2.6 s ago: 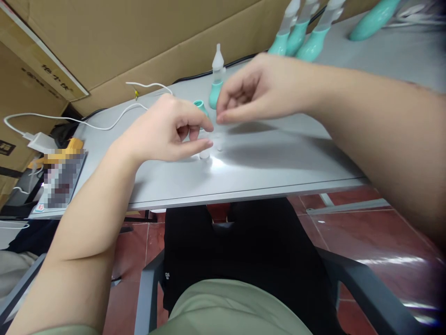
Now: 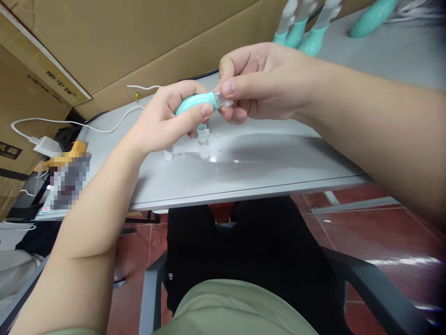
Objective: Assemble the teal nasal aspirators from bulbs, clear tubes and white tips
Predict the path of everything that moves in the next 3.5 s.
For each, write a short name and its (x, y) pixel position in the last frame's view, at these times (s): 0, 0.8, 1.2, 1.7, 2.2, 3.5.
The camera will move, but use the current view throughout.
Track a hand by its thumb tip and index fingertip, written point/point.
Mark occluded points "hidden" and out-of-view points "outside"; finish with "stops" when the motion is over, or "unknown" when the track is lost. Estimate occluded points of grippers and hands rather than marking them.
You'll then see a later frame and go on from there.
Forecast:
teal bulb: (195, 104) (197, 110) (221, 80) (230, 107) stops
clear tube: (224, 100) (237, 60) (244, 51) (242, 57) (227, 82) hidden
white pointed tip: hidden hidden hidden (273, 33) (254, 60) (256, 89)
left hand: (229, 104)/(202, 118) (218, 119)/(211, 107) (246, 97)/(229, 80) (223, 110)/(228, 99) unknown
right hand: (221, 96)/(229, 93) (225, 51)/(251, 52) (236, 39)/(255, 43) (224, 54)/(247, 49) (217, 54)/(232, 61) (256, 105)/(253, 97)

